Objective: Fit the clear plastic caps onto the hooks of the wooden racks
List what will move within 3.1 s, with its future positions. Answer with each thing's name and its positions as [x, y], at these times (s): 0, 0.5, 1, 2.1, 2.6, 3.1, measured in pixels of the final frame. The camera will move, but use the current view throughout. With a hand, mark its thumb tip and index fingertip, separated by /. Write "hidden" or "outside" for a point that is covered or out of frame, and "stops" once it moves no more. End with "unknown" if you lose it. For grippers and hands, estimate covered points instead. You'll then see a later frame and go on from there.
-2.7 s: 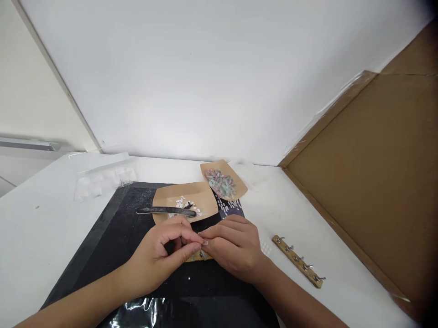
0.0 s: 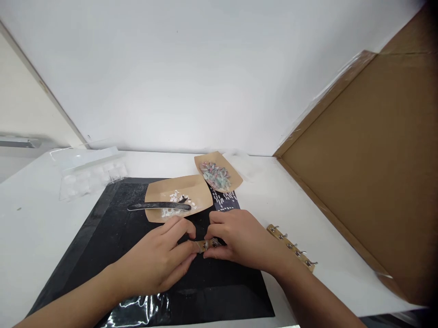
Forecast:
wooden rack with metal hooks: [200, 246] [200, 246] [200, 247] [207, 245] stops
left hand: [191, 252]/[198, 251] [191, 252]/[203, 249] [197, 265]/[202, 246] [204, 248]/[210, 245] [203, 249]/[207, 243] [203, 247]/[213, 241]
right hand: [206, 255]/[211, 241] [206, 255]/[211, 241] [206, 260]/[209, 241] [220, 208]/[219, 201] [216, 215]/[216, 201] [216, 221]/[214, 212]

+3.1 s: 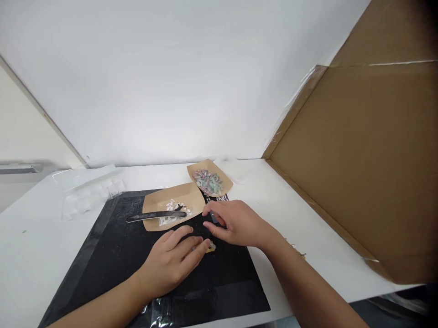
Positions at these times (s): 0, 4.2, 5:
wooden rack with five metal hooks: [287, 242] [287, 242] [275, 246]
left hand: [199, 251]/[207, 243] [181, 245]/[181, 250] [181, 249]/[184, 255]

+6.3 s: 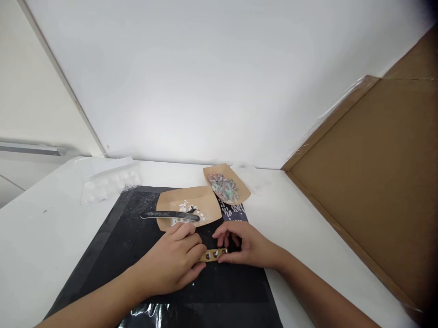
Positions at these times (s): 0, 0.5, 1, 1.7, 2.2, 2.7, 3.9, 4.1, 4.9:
left hand: [204, 264]/[204, 257] [202, 263]/[200, 258] [203, 262]/[202, 257] [201, 263]/[203, 257] [201, 263]/[200, 258] [201, 263]/[201, 258] [202, 262]/[201, 257] [202, 262]/[201, 258] [200, 256]/[197, 255]
right hand: [219, 265]/[215, 240] [222, 260]/[218, 243] [227, 261]/[220, 242] [226, 257]/[221, 243] [224, 264]/[218, 245] [217, 257]/[211, 247] [212, 261]/[207, 250] [212, 259]/[207, 249] [214, 265]/[208, 249]

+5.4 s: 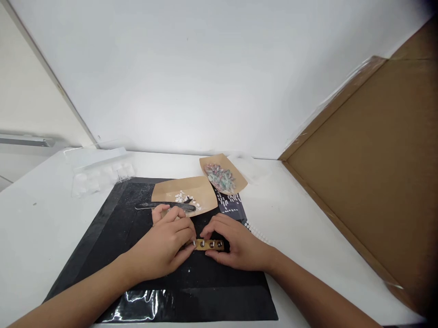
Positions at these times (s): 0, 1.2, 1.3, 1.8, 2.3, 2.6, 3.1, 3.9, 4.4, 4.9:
left hand: [194, 241]/[193, 244] [189, 243]/[188, 245] [189, 242]/[188, 244] [188, 246]/[187, 245] [186, 244]/[189, 247] [186, 243]/[188, 247] [190, 252]/[188, 245] [183, 213]/[188, 212] [183, 213]/[192, 210] [174, 211]/[193, 197]
right hand: [210, 253]/[204, 240] [211, 253]/[207, 241] [211, 253]/[207, 241] [212, 256]/[206, 239] [212, 255]/[207, 240] [212, 256]/[205, 238] [213, 256]/[203, 231] [229, 211]/[227, 201] [234, 200]/[235, 203] [242, 197]/[232, 195]

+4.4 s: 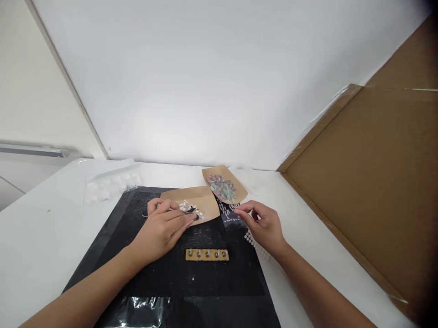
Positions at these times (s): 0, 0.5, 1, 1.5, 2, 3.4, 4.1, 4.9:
small clear plastic cap: hidden hidden hidden hidden hidden [220, 188] [207, 207] [195, 223]
left hand: [188, 221]/[196, 218] [180, 218]/[197, 206] [186, 225]/[196, 210] [189, 231]/[198, 222] [188, 229]/[196, 217] [185, 227]/[195, 219] [187, 228]/[199, 220] [192, 228]/[196, 226]
right hand: [236, 209]/[236, 212] [243, 206]/[233, 204] [245, 203]/[240, 213] [223, 193]/[222, 196] [223, 189]/[225, 196] [222, 188]/[221, 190] [207, 205]/[209, 204] [193, 225]/[201, 224]

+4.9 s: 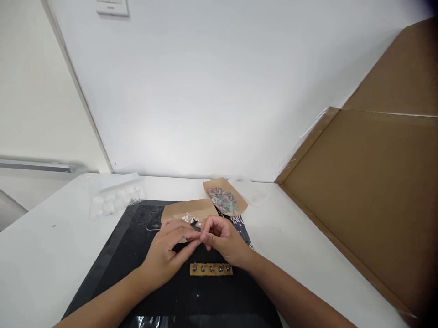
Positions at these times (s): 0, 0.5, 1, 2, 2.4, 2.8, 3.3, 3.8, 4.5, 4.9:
black tweezers: [175, 228] [175, 228] [175, 228] [175, 228] [175, 228] [181, 233] [180, 233] [183, 215] [187, 223] [189, 226]
small clear plastic cap: [201, 235] [198, 233] [205, 225] [210, 215] stops
left hand: [197, 240]/[201, 238] [196, 234]/[201, 235] [195, 241]/[201, 222] [194, 244]/[196, 246] [196, 251]/[196, 249] [184, 232]/[184, 228] [185, 236]/[183, 232] [182, 220]/[185, 217] [190, 224]/[197, 218] [192, 228]/[200, 230]
right hand: [199, 237]/[206, 237] [198, 234]/[197, 234] [207, 223]/[207, 225] [213, 217]/[213, 219] [213, 215]/[212, 215] [213, 216]/[210, 214] [212, 217]/[212, 218] stops

